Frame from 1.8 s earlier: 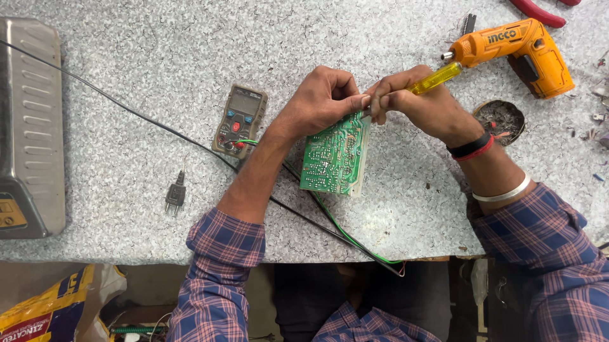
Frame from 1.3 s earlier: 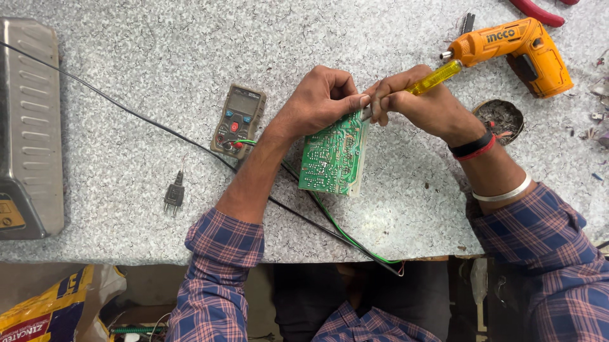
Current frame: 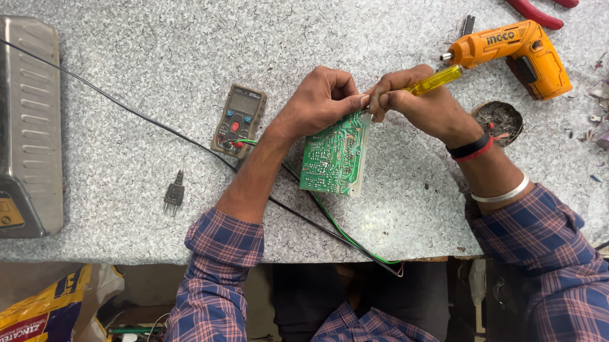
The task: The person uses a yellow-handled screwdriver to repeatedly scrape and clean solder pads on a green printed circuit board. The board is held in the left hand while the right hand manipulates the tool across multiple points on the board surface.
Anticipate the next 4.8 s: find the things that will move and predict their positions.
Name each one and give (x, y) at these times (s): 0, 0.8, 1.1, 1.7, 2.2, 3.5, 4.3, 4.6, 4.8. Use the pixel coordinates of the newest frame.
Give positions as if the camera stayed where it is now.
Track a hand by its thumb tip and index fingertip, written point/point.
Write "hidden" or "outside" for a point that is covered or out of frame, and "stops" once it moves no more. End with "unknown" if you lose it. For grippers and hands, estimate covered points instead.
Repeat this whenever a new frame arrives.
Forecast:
green printed circuit board: (334, 153) (342, 140) stops
left hand: (367, 102)/(354, 107) (360, 79)/(352, 90) stops
right hand: (390, 102)/(378, 115) (390, 83)/(377, 93) (391, 88)/(380, 100) (390, 89)/(380, 101) (390, 86)/(377, 97) stops

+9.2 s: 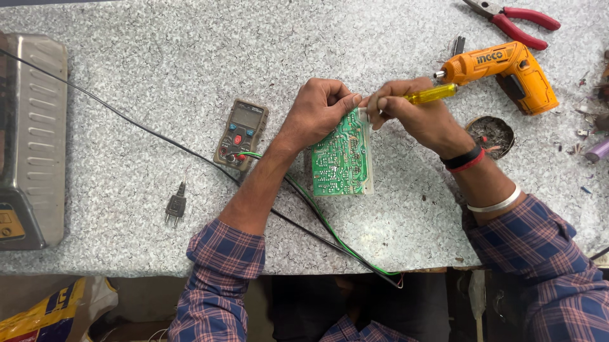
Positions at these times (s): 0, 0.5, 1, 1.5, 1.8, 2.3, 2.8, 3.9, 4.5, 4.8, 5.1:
yellow-handled screwdriver: (411, 98) (410, 99) (411, 100) (415, 100) (412, 102) (412, 99) (414, 98) (412, 97) (414, 99) (413, 98) (425, 85)
left hand: (359, 98)/(350, 107) (359, 99)/(350, 107) (360, 100)/(351, 108) (366, 109)/(356, 116) (365, 110)/(356, 118) (366, 110)/(354, 117) (369, 111)/(356, 118) (368, 112)/(357, 118) (368, 111)/(356, 117) (370, 113)/(357, 119) (362, 102)/(353, 113)
right hand: (385, 101)/(372, 111) (384, 101)/(372, 111) (387, 105)/(373, 116) (388, 111)/(377, 122) (386, 112)/(375, 125) (389, 109)/(375, 121) (389, 111)/(377, 122) (391, 111)/(378, 119) (392, 113)/(379, 124) (392, 113)/(380, 124) (398, 86)/(384, 92)

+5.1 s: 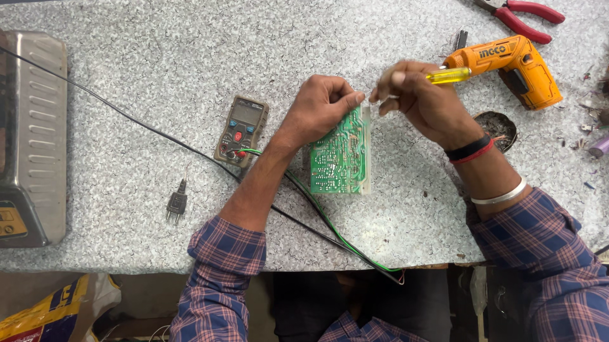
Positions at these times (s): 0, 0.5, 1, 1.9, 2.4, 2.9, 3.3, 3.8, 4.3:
yellow-handled screwdriver: (424, 79) (389, 102) (390, 105) (393, 101) (433, 64) (445, 64) (450, 69) (433, 83) (390, 104)
left hand: (361, 97)/(352, 108) (355, 83)/(348, 93) (355, 85)/(348, 94) (358, 88)/(352, 95) (359, 88)/(354, 91) (359, 87)/(353, 92) (358, 87)/(352, 90) (357, 90)/(352, 93) (351, 92)/(348, 89)
right hand: (397, 80)/(383, 86) (363, 126)/(367, 102) (361, 130)/(368, 107) (358, 116)/(372, 103) (407, 64)/(408, 59) (464, 28)/(433, 68) (432, 57)/(419, 74) (404, 67)/(396, 95) (363, 111)/(362, 103)

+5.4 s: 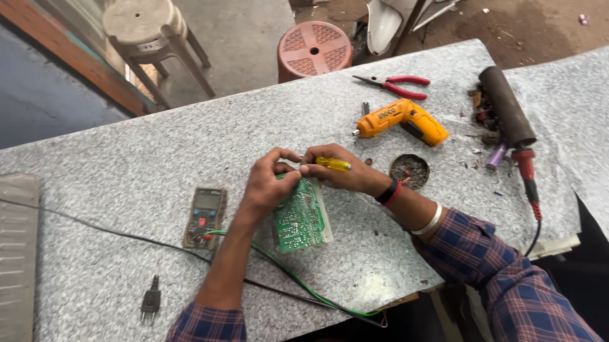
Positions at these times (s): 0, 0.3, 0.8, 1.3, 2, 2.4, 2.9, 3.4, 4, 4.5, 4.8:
yellow-handled screwdriver: (324, 161) (325, 166) (329, 168) (336, 153) (341, 146) (340, 155) (340, 154) (340, 154) (339, 162) (340, 158) (327, 160)
left hand: (300, 174)/(296, 162) (306, 176)/(298, 179) (307, 177)/(299, 181) (295, 174)/(294, 173) (293, 175)/(291, 175) (298, 174)/(294, 174) (299, 176)/(294, 177) stops
right hand: (303, 171)/(308, 176) (307, 177)/(310, 182) (310, 179)/(312, 183) (320, 146)/(305, 151) (320, 146)/(316, 155) (321, 161)/(313, 170) (322, 162)/(311, 171) (322, 162)/(311, 171) (319, 167)/(307, 173) (315, 159)/(311, 167) (306, 164)/(312, 157)

